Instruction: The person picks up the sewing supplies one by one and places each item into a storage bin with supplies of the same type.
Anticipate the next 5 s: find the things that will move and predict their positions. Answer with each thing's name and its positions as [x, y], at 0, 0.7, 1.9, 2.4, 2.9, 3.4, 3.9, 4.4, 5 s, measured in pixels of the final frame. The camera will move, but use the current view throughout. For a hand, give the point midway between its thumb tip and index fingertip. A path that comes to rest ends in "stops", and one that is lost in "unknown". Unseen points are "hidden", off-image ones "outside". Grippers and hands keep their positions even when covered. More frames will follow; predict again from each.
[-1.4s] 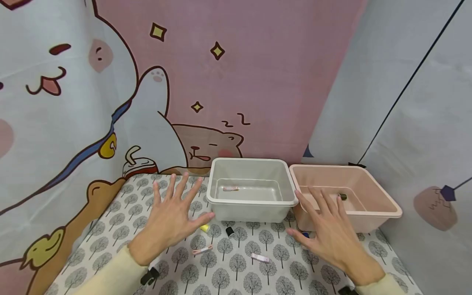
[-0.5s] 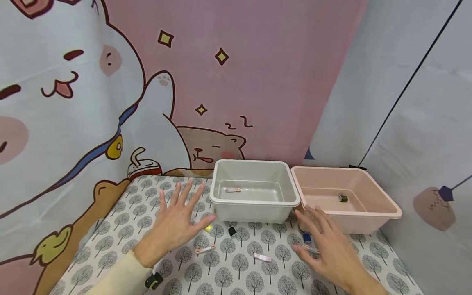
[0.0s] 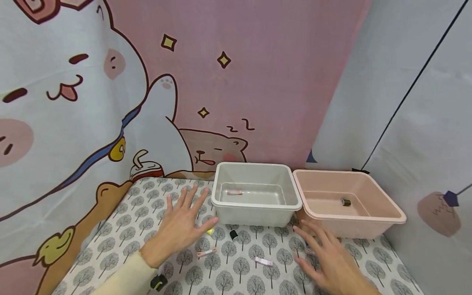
pink and white thread snips: [310, 252] [310, 252] [310, 252] [316, 255] [314, 254] [312, 253] [305, 251] [303, 246] [296, 237]
left hand: [217, 203] [220, 199] [231, 189] [231, 183] stops
right hand: [299, 244] [314, 256] [316, 259] [316, 259] [318, 259] [317, 257] [313, 255] [312, 248] [304, 240]

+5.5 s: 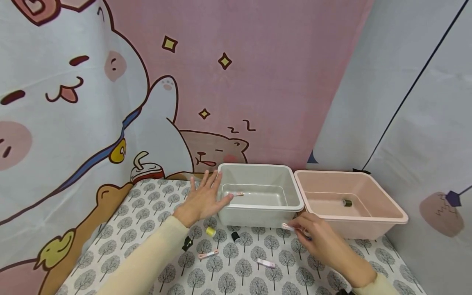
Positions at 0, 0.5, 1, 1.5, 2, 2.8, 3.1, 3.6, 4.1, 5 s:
pink and white thread snips: [289, 227] [281, 214] [276, 197] [272, 189] [270, 181] [268, 174] [268, 172] [266, 171] [263, 170] [257, 200]
right hand: [297, 229] [289, 217] [282, 200] [280, 190] [279, 182] [277, 174] [276, 173] [274, 171] [271, 170] [267, 172]

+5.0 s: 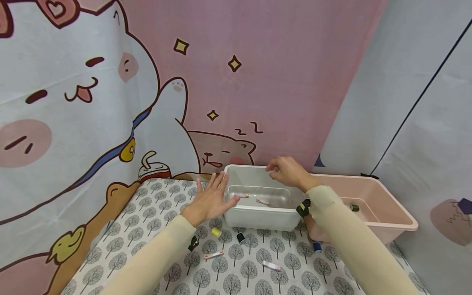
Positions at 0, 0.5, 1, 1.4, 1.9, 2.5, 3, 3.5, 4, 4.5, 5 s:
right hand: [274, 173] [277, 178] [277, 187] [278, 196] [274, 206] [269, 221] [270, 240] [270, 259] [273, 266] stops

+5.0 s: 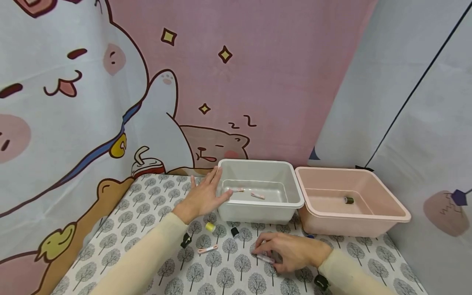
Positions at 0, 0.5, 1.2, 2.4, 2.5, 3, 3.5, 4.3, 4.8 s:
white and lilac thread snips: [265, 258] [265, 257] [264, 255] [261, 245] [261, 244] [262, 230] [263, 220] [265, 204] [264, 193]
right hand: [268, 261] [269, 260] [268, 257] [264, 246] [264, 244] [265, 231] [267, 221] [268, 204] [268, 195]

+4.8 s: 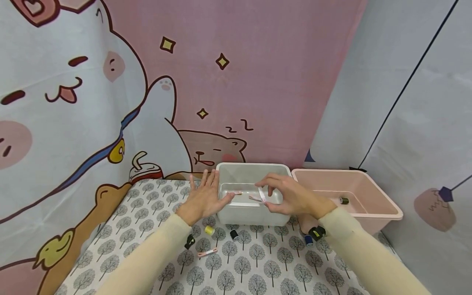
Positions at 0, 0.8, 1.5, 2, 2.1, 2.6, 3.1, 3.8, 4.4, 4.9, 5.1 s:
white and lilac thread snips: [262, 194] [260, 185] [258, 176] [255, 172] [255, 171] [254, 168] hidden hidden hidden hidden hidden
right hand: [266, 196] [264, 185] [262, 177] [259, 172] [259, 171] [258, 168] [260, 173] [265, 180] [269, 192] [270, 200] [270, 202]

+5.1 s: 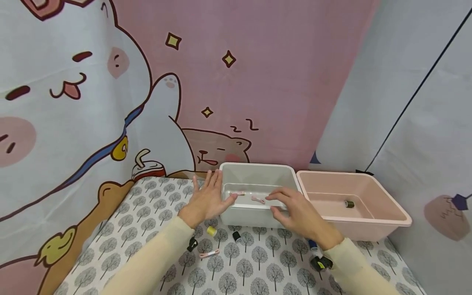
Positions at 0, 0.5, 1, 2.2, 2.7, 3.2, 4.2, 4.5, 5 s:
right hand: [275, 205] [276, 209] [279, 214] [283, 229] [289, 235] [297, 239] [315, 247] stops

